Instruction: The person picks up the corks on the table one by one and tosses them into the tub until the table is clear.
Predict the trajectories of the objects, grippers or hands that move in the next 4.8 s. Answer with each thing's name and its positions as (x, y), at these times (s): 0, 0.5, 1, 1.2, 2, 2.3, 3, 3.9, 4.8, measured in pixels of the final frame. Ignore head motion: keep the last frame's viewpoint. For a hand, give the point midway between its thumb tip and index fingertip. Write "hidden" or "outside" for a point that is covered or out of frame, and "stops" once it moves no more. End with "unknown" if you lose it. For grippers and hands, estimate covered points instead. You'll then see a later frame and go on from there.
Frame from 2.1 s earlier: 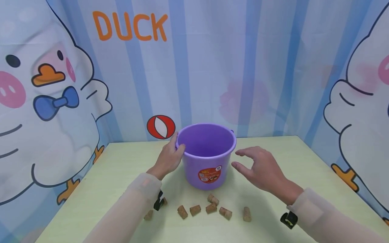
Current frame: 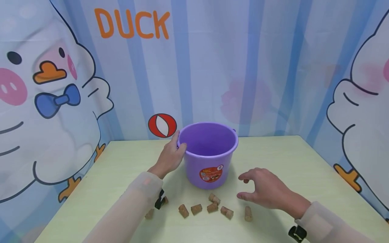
light brown cork: (248, 214) (248, 214) (248, 214) (248, 214) (248, 214) (248, 214) (248, 212) (244, 196) (239, 180)
right hand: (235, 183) (236, 187) (238, 195) (238, 198) (242, 206) (241, 208) (241, 207) (237, 191) (234, 178)

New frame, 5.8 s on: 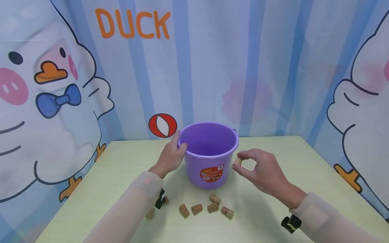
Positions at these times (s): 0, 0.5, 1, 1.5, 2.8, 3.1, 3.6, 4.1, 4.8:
light brown cork: (238, 162) (236, 154) (235, 151) (232, 147) (223, 144) (221, 144) (219, 145) hidden hidden
right hand: (232, 159) (231, 152) (229, 148) (227, 147) (220, 142) (218, 144) stops

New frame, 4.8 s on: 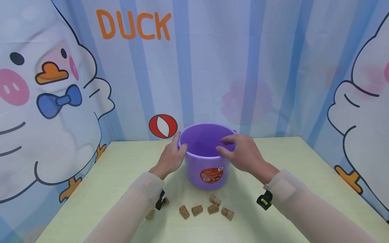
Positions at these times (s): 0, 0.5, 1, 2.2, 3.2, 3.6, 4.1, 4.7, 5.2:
right hand: (217, 144) (221, 145) (223, 148) (224, 159) (223, 172) (222, 177) (222, 184) (222, 190) (222, 195)

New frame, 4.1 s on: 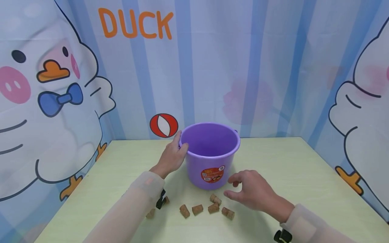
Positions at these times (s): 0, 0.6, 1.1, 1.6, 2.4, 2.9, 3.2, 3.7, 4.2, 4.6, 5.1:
light brown cork: (228, 213) (228, 213) (228, 213) (228, 213) (228, 213) (228, 213) (227, 212) (227, 209) (226, 199) (226, 193) (227, 187)
right hand: (223, 183) (223, 190) (223, 195) (224, 198) (227, 202) (227, 206) (226, 207) (226, 204) (223, 195) (224, 191) (223, 186)

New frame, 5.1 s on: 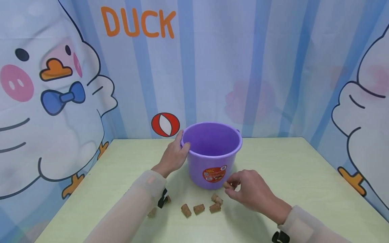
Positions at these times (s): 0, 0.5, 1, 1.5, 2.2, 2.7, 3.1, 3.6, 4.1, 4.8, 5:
light brown cork: (229, 186) (228, 182) (228, 177) (228, 172) (229, 165) (228, 160) (228, 155) (228, 150) (226, 146) (224, 143) (223, 142)
right hand: (224, 185) (223, 181) (222, 176) (222, 169) (224, 163) (223, 158) (223, 153) (223, 150) (222, 145) (220, 142) (219, 142)

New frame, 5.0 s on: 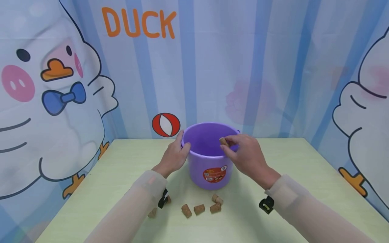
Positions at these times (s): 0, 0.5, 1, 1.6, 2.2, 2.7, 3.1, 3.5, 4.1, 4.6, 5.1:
right hand: (219, 143) (216, 143) (215, 146) (218, 143) (219, 144) (221, 145) (222, 148) (224, 150) (225, 155) (225, 160) (224, 164)

